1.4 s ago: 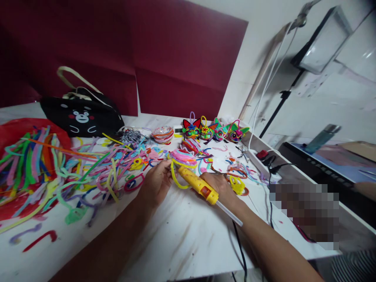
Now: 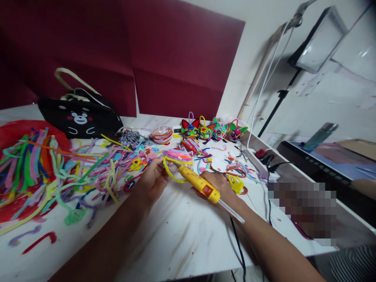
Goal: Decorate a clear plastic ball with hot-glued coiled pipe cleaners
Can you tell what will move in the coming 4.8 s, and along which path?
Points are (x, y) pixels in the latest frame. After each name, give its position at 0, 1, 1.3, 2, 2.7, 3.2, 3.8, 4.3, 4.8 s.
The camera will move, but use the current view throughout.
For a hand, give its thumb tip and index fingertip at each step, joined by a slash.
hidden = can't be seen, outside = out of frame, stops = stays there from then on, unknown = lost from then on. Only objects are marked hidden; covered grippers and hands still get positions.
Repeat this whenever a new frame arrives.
yellow hot glue gun: (201, 184) (203, 185) (202, 185) (187, 197) stops
clear plastic ball with coiled pink and yellow pipe cleaners: (177, 160) (174, 158) (171, 159) (166, 156) (178, 161) (183, 164) (186, 167) (187, 165) (191, 164)
left hand: (165, 158)/(166, 156) (161, 157)/(163, 154) (158, 156)/(156, 153) (158, 154)/(156, 153) (180, 162)/(175, 161) (179, 164)/(174, 165) (176, 164)/(176, 163) (175, 161)/(176, 155) (182, 164)/(185, 161)
right hand: (195, 187)/(199, 185) (196, 187)/(199, 184) (196, 186)/(200, 185) (197, 205)/(191, 190) (190, 181)/(189, 184) (192, 175)/(196, 183) (193, 176)/(201, 179) (195, 178)/(202, 161) (193, 175)/(199, 159)

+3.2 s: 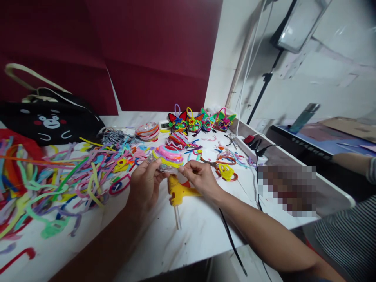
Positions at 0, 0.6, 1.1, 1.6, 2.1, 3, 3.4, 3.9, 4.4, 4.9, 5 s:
clear plastic ball with coiled pink and yellow pipe cleaners: (167, 159) (171, 161) (173, 160) (176, 159) (172, 159) (172, 161) (172, 160) (173, 160) (170, 159) (162, 155) (157, 153)
left hand: (163, 160)/(158, 162) (161, 160)/(160, 159) (159, 157)/(160, 150) (166, 159)/(170, 156) (171, 164)/(169, 160) (175, 166)/(171, 162) (173, 165)/(168, 161) (170, 164)/(167, 159) (165, 163)/(166, 158) (154, 157)/(152, 152) (149, 155)/(147, 150)
right hand: (178, 169)/(184, 177) (178, 170)/(188, 172) (180, 172)/(188, 154) (179, 169)/(185, 152) (179, 168)/(185, 156) (182, 169)/(184, 173) (181, 168)/(185, 174) (179, 168)/(185, 174) (183, 168)/(183, 171) (182, 177)/(184, 175) (181, 193)/(183, 183)

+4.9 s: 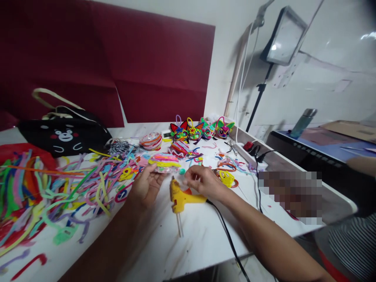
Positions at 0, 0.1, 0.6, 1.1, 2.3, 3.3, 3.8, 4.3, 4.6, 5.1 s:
yellow hot glue gun: (179, 198) (177, 197) (178, 197) (177, 189) (177, 188) (179, 185) (179, 185) (179, 184) (181, 183) (179, 187)
clear plastic ball with coiled pink and yellow pipe cleaners: (164, 163) (160, 161) (154, 158) (157, 158) (163, 159) (161, 159) (161, 159) (161, 158) (159, 158) (163, 160)
left hand: (157, 165)/(155, 161) (153, 163)/(151, 159) (148, 163)/(145, 158) (148, 163)/(144, 162) (156, 165)/(157, 157) (151, 164)/(150, 159) (150, 165)/(149, 160) (151, 165)/(149, 161) (148, 164)/(146, 160) (153, 165)/(152, 159)
right hand: (183, 183)/(186, 182) (182, 200)/(185, 190) (189, 206)/(182, 192) (181, 195)/(179, 186) (180, 189)/(181, 190) (183, 185)/(184, 186) (183, 186)/(183, 187) (183, 185)/(184, 187) (183, 184)/(185, 185) (181, 188)/(182, 189)

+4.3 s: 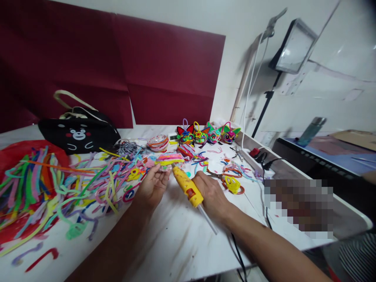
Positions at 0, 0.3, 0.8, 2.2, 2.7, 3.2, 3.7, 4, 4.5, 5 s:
yellow hot glue gun: (189, 187) (190, 186) (188, 190) (191, 185) (189, 188) (190, 187) (187, 191) (187, 191) (190, 187) (183, 198)
clear plastic ball with coiled pink and yellow pipe cleaners: (170, 161) (168, 160) (171, 162) (167, 161) (169, 161) (167, 160) (174, 165) (175, 165) (168, 161) (162, 159)
left hand: (159, 166)/(158, 162) (157, 165)/(156, 162) (161, 167)/(161, 161) (157, 166)/(155, 160) (159, 166)/(158, 161) (156, 166)/(155, 161) (165, 168)/(166, 162) (165, 168)/(167, 161) (158, 166)/(156, 161) (156, 163)/(153, 163)
right hand: (191, 188)/(191, 190) (191, 188)/(192, 189) (189, 191)/(190, 193) (191, 187)/(193, 188) (190, 189)/(191, 191) (191, 188)/(193, 190) (188, 191)/(190, 194) (188, 192)/(190, 195) (191, 189)/(193, 190) (186, 205)/(187, 196)

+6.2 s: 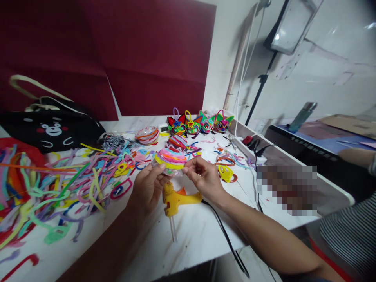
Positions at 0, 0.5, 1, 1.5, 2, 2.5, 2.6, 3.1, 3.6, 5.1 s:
left hand: (167, 165)/(161, 163) (165, 165)/(161, 160) (162, 165)/(165, 158) (162, 165)/(168, 155) (177, 170)/(175, 157) (176, 170)/(174, 159) (176, 170)/(174, 160) (174, 170)/(174, 160) (176, 170)/(174, 162) (177, 171)/(172, 160)
right hand: (182, 170)/(185, 170) (181, 171)/(189, 166) (181, 174)/(191, 158) (180, 178)/(185, 154) (178, 176)/(189, 156) (177, 176)/(188, 159) (177, 177)/(188, 159) (177, 177)/(188, 160) (178, 177)/(189, 161) (181, 176)/(186, 160)

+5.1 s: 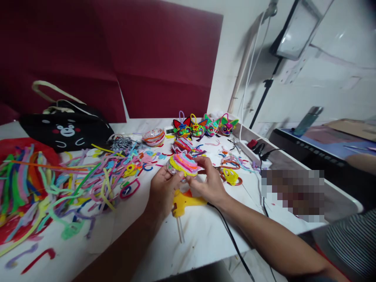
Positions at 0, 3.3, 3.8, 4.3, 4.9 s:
clear plastic ball with coiled pink and yellow pipe cleaners: (182, 167) (180, 164) (182, 163) (172, 160) (160, 156)
right hand: (188, 178)/(193, 162) (186, 176)/(185, 176) (188, 178)/(186, 180) (194, 177)/(187, 176) (196, 210)/(188, 195)

